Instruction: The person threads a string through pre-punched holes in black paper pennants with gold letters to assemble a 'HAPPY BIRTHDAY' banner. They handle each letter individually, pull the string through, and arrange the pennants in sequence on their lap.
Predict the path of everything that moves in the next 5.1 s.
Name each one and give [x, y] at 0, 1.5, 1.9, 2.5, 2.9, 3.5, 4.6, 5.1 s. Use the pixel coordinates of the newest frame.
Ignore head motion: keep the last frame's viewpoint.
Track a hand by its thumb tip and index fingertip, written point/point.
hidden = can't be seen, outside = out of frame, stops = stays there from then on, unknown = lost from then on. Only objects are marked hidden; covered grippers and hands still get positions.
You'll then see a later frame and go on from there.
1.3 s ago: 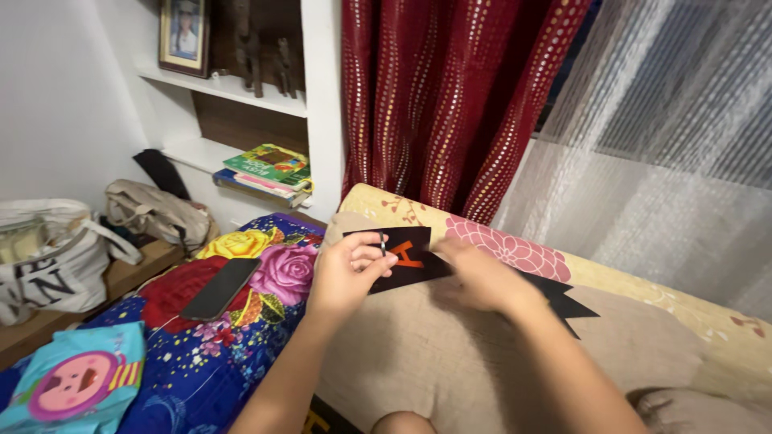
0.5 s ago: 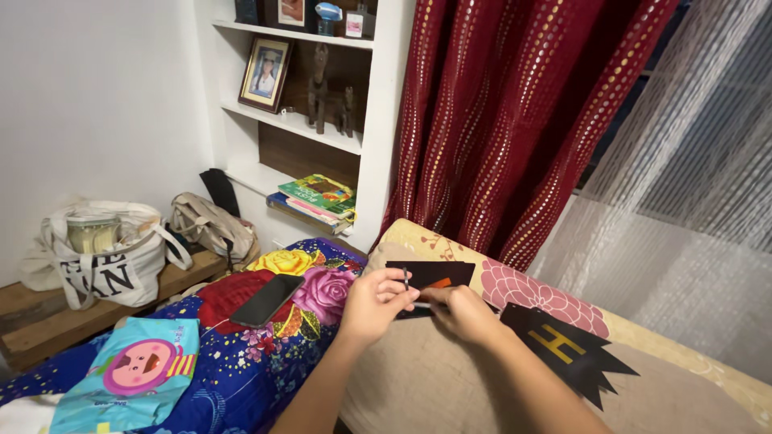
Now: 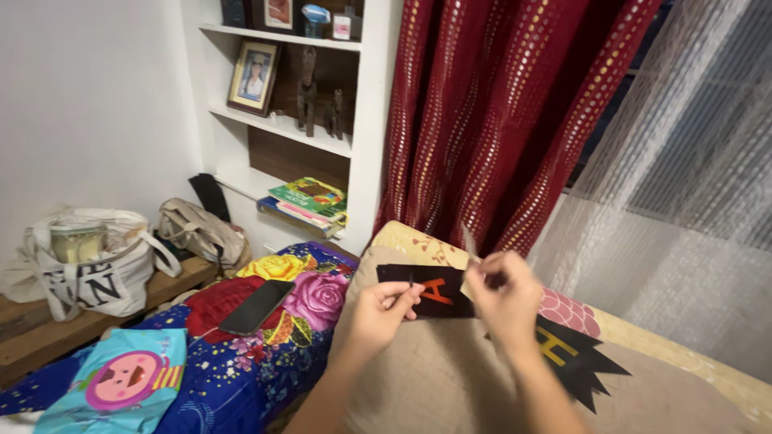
black pennant with gold A: [473, 256] [462, 351] [469, 345] [466, 354] [454, 345] [447, 330] [434, 367] [442, 363]
thin black string: [411, 283] [419, 296] [422, 297] [415, 294] [404, 290] [398, 287] [422, 289] [420, 289]
left hand: [414, 292]/[419, 293] [452, 300]/[459, 305] [451, 297]/[457, 305] [447, 292]/[451, 297] [438, 285]/[442, 290] [426, 272]/[431, 276] [449, 308]/[446, 309] [445, 301]/[450, 304]
right hand: [470, 268]/[482, 275] [474, 308]/[473, 293] [469, 306]/[475, 289] [466, 302]/[469, 292] [456, 294]/[463, 287] [466, 290]/[471, 284] [462, 320]/[455, 312] [460, 316]/[462, 295]

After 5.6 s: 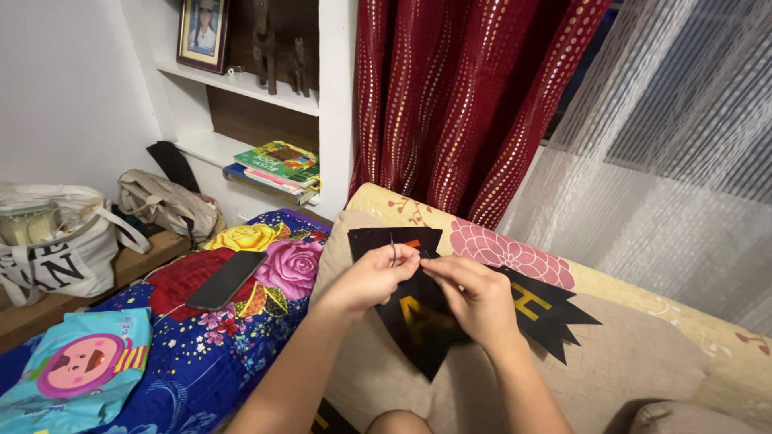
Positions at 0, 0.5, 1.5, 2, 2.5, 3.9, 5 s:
black pennant with gold A: [420, 318] [421, 314] [431, 323] [468, 319] [466, 347] [500, 326] [499, 330]
thin black string: [393, 253] [399, 249] [401, 248] [409, 263] [438, 287] [464, 286] [412, 280]
left hand: [417, 260]/[420, 264] [426, 255]/[423, 256] [437, 269]/[425, 253] [407, 265]/[408, 290] [433, 294]/[437, 296] [453, 283]/[436, 300] [415, 278]/[423, 280]
right hand: [432, 276]/[426, 259] [445, 264]/[439, 250] [452, 289]/[448, 276] [500, 279]/[489, 270] [489, 295]/[475, 284] [531, 298]/[508, 289] [541, 287]/[525, 273]

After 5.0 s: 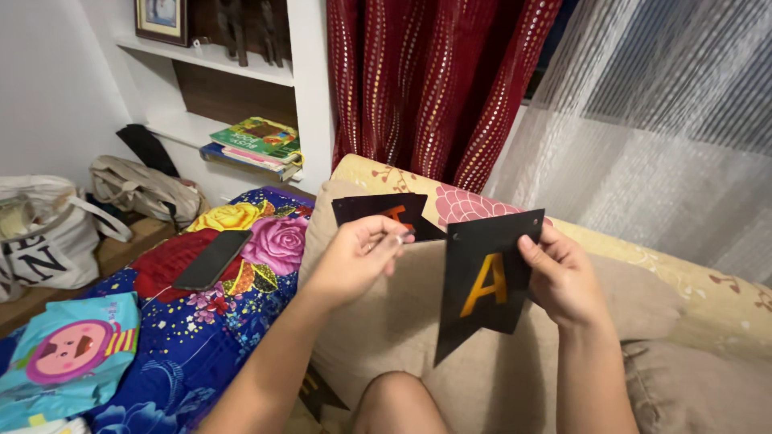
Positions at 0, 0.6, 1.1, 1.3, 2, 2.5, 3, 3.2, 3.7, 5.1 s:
black pennant with gold A: [486, 283] [494, 292] [435, 352] [426, 342] [446, 324] [471, 272] [500, 281] [478, 287] [473, 283] [452, 246]
thin black string: [399, 240] [406, 269] [397, 255] [405, 259] [427, 280] [415, 230] [415, 232] [418, 236] [416, 234] [412, 222]
left hand: [402, 238]/[410, 240] [414, 236]/[416, 239] [394, 220]/[401, 220] [395, 220]/[405, 225] [427, 272]/[424, 291] [409, 234]/[418, 241] [406, 236]/[413, 229] [410, 238]/[417, 232] [412, 238]/[421, 242] [408, 224]/[411, 222]
right hand: [526, 239]/[511, 227] [516, 260]/[496, 253] [471, 293]/[468, 303] [465, 291]/[460, 301] [485, 288]/[474, 287] [511, 227]/[494, 219] [533, 231]/[519, 224] [513, 236]/[501, 225] [506, 235]/[494, 223] [429, 240]/[446, 224]

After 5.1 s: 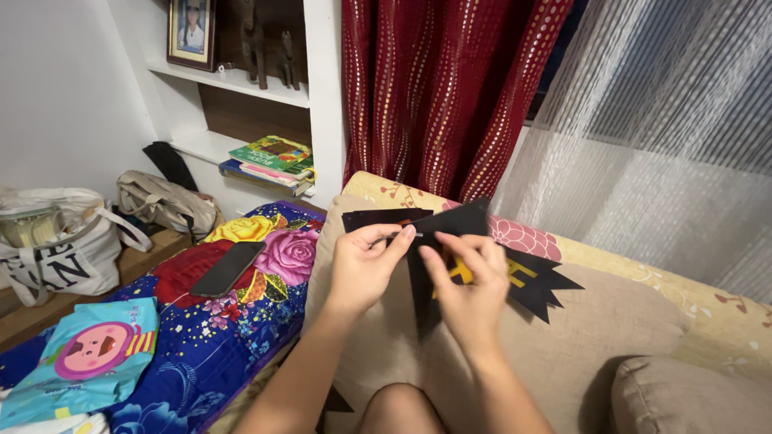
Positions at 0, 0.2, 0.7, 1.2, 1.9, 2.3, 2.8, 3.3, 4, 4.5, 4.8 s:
black pennant with gold A: [449, 256] [440, 235] [437, 230] [395, 261] [400, 305] [381, 301] [389, 303] [386, 312] [385, 314] [387, 311] [387, 308]
thin black string: [413, 233] [417, 235] [408, 240] [417, 240] [408, 255] [437, 247] [425, 258] [410, 268] [410, 270] [412, 277] [412, 281]
left hand: [409, 234]/[412, 233] [409, 236]/[412, 236] [405, 239]/[407, 239] [359, 237]/[358, 233] [387, 241]/[388, 234] [395, 251]/[390, 247] [397, 259]/[394, 252] [401, 265]/[398, 256] [398, 272]/[400, 259] [401, 279]/[398, 271] [401, 281]/[397, 272]
right hand: [428, 249]/[443, 234] [419, 248]/[431, 232] [411, 248]/[414, 243] [459, 242]/[456, 239] [421, 253]/[423, 253] [466, 243]/[464, 244] [426, 270]/[433, 263] [412, 273]/[424, 273] [416, 271]/[410, 269] [430, 271]/[417, 278] [428, 279]/[416, 284]

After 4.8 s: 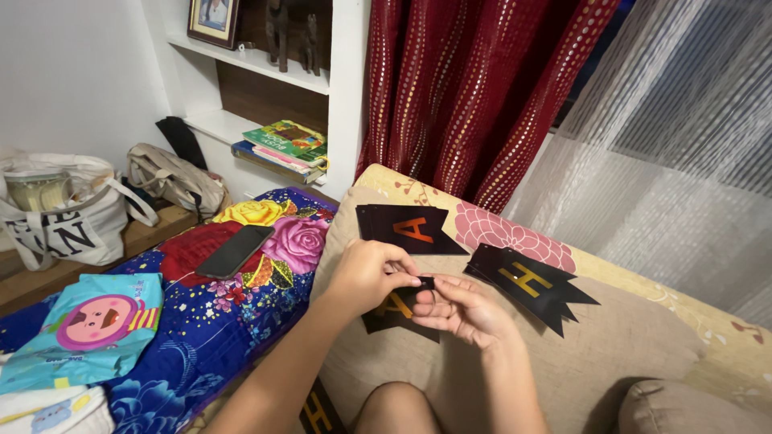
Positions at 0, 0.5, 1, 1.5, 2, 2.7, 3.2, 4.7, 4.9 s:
black pennant with gold A: [398, 307] [399, 308] [389, 314] [386, 358] [380, 385] [366, 399] [375, 360] [371, 345] [359, 356]
thin black string: [426, 282] [426, 289] [414, 287] [471, 262] [453, 271] [466, 237] [468, 241] [377, 213] [380, 208]
black pennant with gold H: [317, 412] [317, 412] [317, 412] outside [304, 423] [267, 379] hidden hidden hidden
left hand: [416, 281]/[413, 271] [420, 288]/[412, 282] [411, 288]/[404, 280] [388, 309]/[390, 302] [382, 319]/[385, 313] [466, 252]/[469, 251] [467, 241]/[468, 255] [374, 226]/[379, 225] [377, 221]/[383, 220]
right hand: [441, 280]/[428, 285] [443, 288]/[428, 290] [455, 279]/[451, 280] [531, 203]/[528, 209] [525, 180]/[522, 188] [488, 192]/[496, 164] [512, 244]/[510, 208] [421, 254]/[411, 241] [428, 225]/[433, 227]

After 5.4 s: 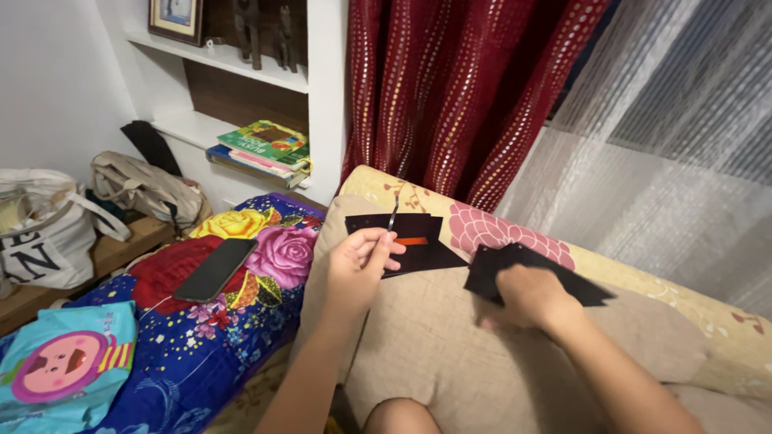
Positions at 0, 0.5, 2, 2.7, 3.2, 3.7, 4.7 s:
black pennant with gold A: [347, 402] [335, 407] hidden [345, 394] [345, 433] outside outside
thin black string: [391, 224] [380, 222] [396, 225] [421, 225] [394, 230] [394, 219] [443, 221]
black pennant with orange-gold A: [526, 271] [544, 278] hidden hidden hidden hidden hidden
black pennant with gold I: [409, 242] [397, 237] [552, 293] stops
black pennant with white back: hidden hidden [410, 240] [381, 230] [401, 242] [431, 197] [494, 246]
left hand: [388, 238]/[393, 235] [375, 239]/[381, 236] [391, 245]/[396, 242] [409, 241]/[414, 238] [389, 243]/[394, 241] [392, 236]/[393, 235] [433, 238]/[434, 237]
right hand: [492, 292]/[511, 283] [414, 267]/[395, 251] [463, 282]/[468, 260] [392, 287]/[371, 262] [415, 254]/[405, 248] [478, 181]/[475, 172] [535, 237]/[555, 207]

